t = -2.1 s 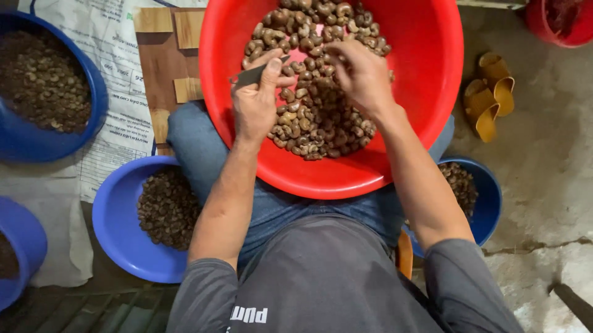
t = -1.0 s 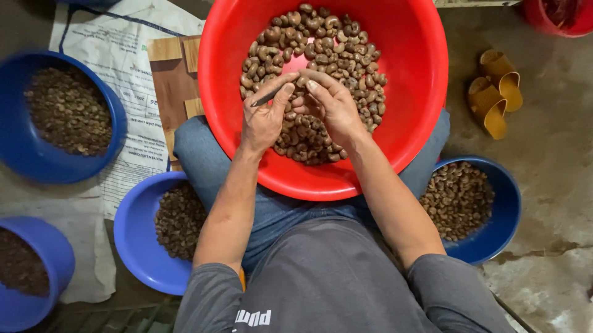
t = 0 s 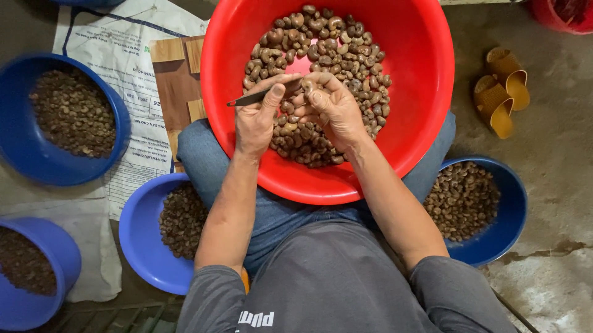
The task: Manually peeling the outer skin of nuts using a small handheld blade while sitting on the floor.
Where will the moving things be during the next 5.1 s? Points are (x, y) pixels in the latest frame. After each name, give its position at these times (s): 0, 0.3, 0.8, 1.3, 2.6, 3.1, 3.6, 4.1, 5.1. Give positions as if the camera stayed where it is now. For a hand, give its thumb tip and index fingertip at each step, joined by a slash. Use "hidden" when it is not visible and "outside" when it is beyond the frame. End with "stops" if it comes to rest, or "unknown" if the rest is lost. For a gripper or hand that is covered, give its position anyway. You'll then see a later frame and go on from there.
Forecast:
small dark metal blade: (258, 96) (261, 99) (269, 103) (264, 103) (271, 103) (268, 102) (272, 104) (265, 101) (268, 100)
brown cashew nut: (307, 86) (308, 88) (308, 87) (304, 93) (304, 90) (305, 91) (311, 93) (328, 87) hidden
left hand: (284, 89)/(294, 80) (287, 93)/(297, 85) (297, 98)/(304, 91) (293, 94)/(301, 87) (299, 95)/(304, 86) (296, 94)/(302, 85) (300, 97)/(307, 89) (289, 89)/(296, 83) (286, 94)/(288, 81)
right hand: (314, 92)/(312, 78) (310, 94)/(312, 76) (304, 99)/(311, 74) (299, 102)/(310, 79) (301, 102)/(308, 79) (300, 98)/(307, 76) (316, 94)/(308, 79) (333, 92)/(324, 78) (550, 152)/(553, 140)

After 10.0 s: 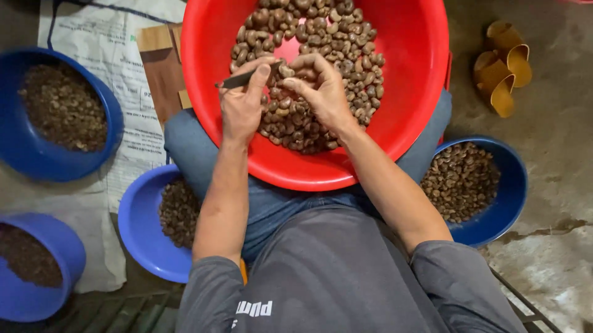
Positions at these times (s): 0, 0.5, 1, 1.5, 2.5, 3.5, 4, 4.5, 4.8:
left hand: (266, 69)/(272, 62) (272, 72)/(279, 67) (272, 71)/(279, 63) (276, 75)/(283, 68) (272, 75)/(277, 68) stops
right hand: (287, 83)/(292, 65) (286, 81)/(293, 65) (289, 76)/(288, 71) (295, 69)/(289, 73) (466, 149)/(470, 156) (286, 124)/(284, 110) (283, 128)/(277, 122) (281, 68)/(276, 66) (281, 74)/(275, 62)

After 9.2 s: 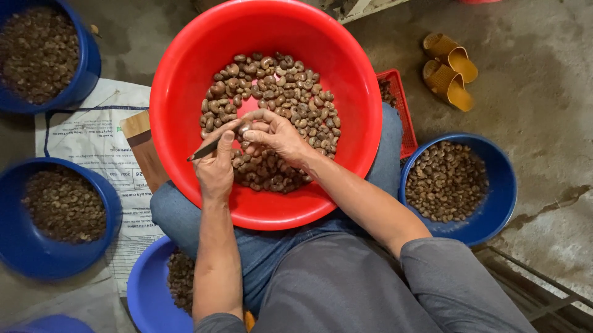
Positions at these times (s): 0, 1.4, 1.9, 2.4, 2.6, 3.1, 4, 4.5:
small dark metal blade: (209, 148) (210, 147) (204, 146) (191, 147) (181, 155) (170, 159) (187, 153) (204, 152)
left hand: (230, 133)/(236, 126) (226, 133)/(231, 127) (221, 131)/(227, 125) (205, 128)/(210, 119) (186, 140)/(189, 125) (173, 147)/(176, 129) (198, 136)/(204, 128) (222, 136)/(230, 126)
right hand: (248, 133)/(245, 118) (252, 132)/(248, 116) (417, 101)/(433, 85) (456, 150)/(472, 146) (448, 117)/(465, 101) (245, 141)/(230, 129) (230, 131)/(226, 119) (243, 129)/(236, 112)

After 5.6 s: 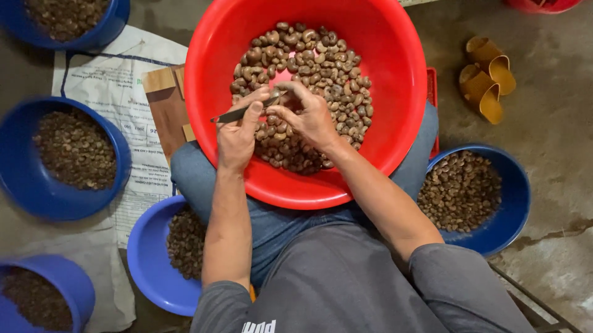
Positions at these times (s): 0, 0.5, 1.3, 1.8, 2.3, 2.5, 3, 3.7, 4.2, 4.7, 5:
small dark metal blade: (238, 113) (238, 115) (241, 116) (241, 113) (237, 116) (237, 118) (227, 114) (204, 109) (197, 110) (205, 104) (211, 106)
brown cashew nut: (276, 96) (274, 101) (276, 99) (273, 101) (276, 100) (276, 96) (334, 90) hidden hidden hidden hidden
left hand: (260, 102)/(267, 96) (259, 104)/(268, 99) (266, 105)/(273, 99) (260, 101)/(267, 94) (260, 104)/(269, 95) (262, 106)/(270, 96) (247, 99)/(256, 93) (217, 95)/(226, 87) (210, 98)/(211, 86) (218, 91)/(220, 81) (227, 94)/(231, 83)
right hand: (268, 110)/(274, 85) (269, 113)/(274, 91) (272, 108)/(279, 88) (271, 109)/(277, 90) (276, 107)/(271, 88) (277, 107)/(271, 86) (330, 98)/(330, 74) (485, 149)/(493, 142) (278, 112)/(264, 102) (264, 115)/(260, 107) (268, 111)/(269, 111)

